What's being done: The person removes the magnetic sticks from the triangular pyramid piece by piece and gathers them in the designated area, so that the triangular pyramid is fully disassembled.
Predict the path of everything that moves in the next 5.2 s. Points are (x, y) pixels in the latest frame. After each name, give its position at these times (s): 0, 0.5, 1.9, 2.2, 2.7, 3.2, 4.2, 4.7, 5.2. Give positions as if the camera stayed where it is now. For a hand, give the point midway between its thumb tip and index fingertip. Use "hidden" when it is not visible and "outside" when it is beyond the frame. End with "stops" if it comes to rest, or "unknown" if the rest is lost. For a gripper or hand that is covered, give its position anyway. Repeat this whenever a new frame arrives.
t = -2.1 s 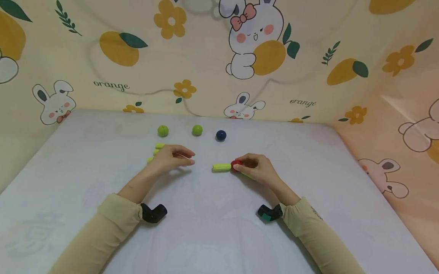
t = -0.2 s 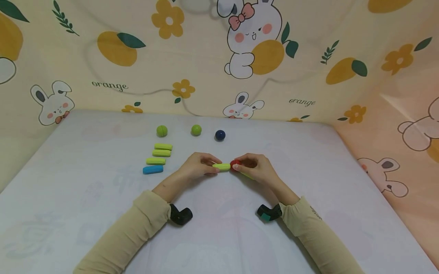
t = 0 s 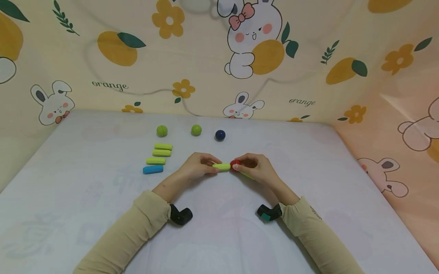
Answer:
yellow-green magnetic stick: (221, 167) (221, 167) (194, 164) (186, 164) (172, 164) (160, 168) (151, 172) stops
left hand: (224, 167) (223, 167) (196, 163) (187, 163) (174, 164) (163, 168) (155, 172) (156, 170) (158, 164)

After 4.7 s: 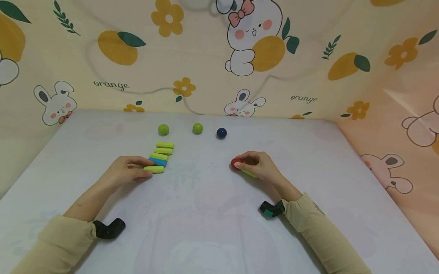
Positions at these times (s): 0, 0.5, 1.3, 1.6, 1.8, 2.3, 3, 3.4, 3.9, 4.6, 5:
red magnetic ball: (236, 164) (236, 164) (235, 166) (232, 165) (228, 165) (221, 164) (215, 163) (210, 163) (207, 163) (206, 163) (203, 164)
yellow-green magnetic stick: (250, 174) (250, 172) (250, 169) (247, 168) (243, 167) (236, 166) (230, 166) (226, 166) (222, 166) (221, 166) (231, 165)
left hand: (157, 168) (159, 163) (175, 158) (180, 157) (183, 156) (190, 157) (200, 159) (205, 160) (213, 163) (214, 164) (209, 165)
right hand: (240, 162) (241, 162) (251, 169) (248, 169) (244, 167) (236, 167) (231, 166) (227, 165) (223, 166) (223, 166) (233, 164)

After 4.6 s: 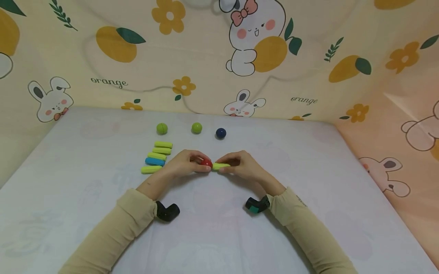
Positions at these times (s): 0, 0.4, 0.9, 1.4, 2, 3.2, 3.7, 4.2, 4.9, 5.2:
red magnetic ball: (206, 164) (202, 165) (203, 155) (204, 147) stops
yellow-green magnetic stick: (221, 167) (231, 166) (231, 166) (230, 166) (230, 166) (227, 166) (218, 163) (210, 166) stops
left hand: (213, 165) (209, 165) (210, 154) (212, 145) (213, 144) (204, 158) (202, 164) (201, 165) (205, 166) (208, 167)
right hand: (222, 167) (232, 165) (232, 166) (232, 166) (231, 167) (228, 165) (219, 164) (211, 166) (218, 167) (225, 167)

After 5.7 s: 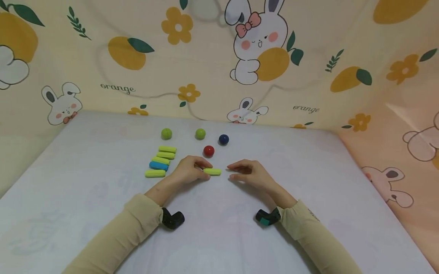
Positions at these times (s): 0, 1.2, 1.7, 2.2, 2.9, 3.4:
yellow-green magnetic stick: (212, 172) (198, 168) (180, 166) (167, 171) (155, 176) (159, 175)
left hand: (215, 171) (200, 170) (183, 168) (170, 172) (159, 177) (159, 174)

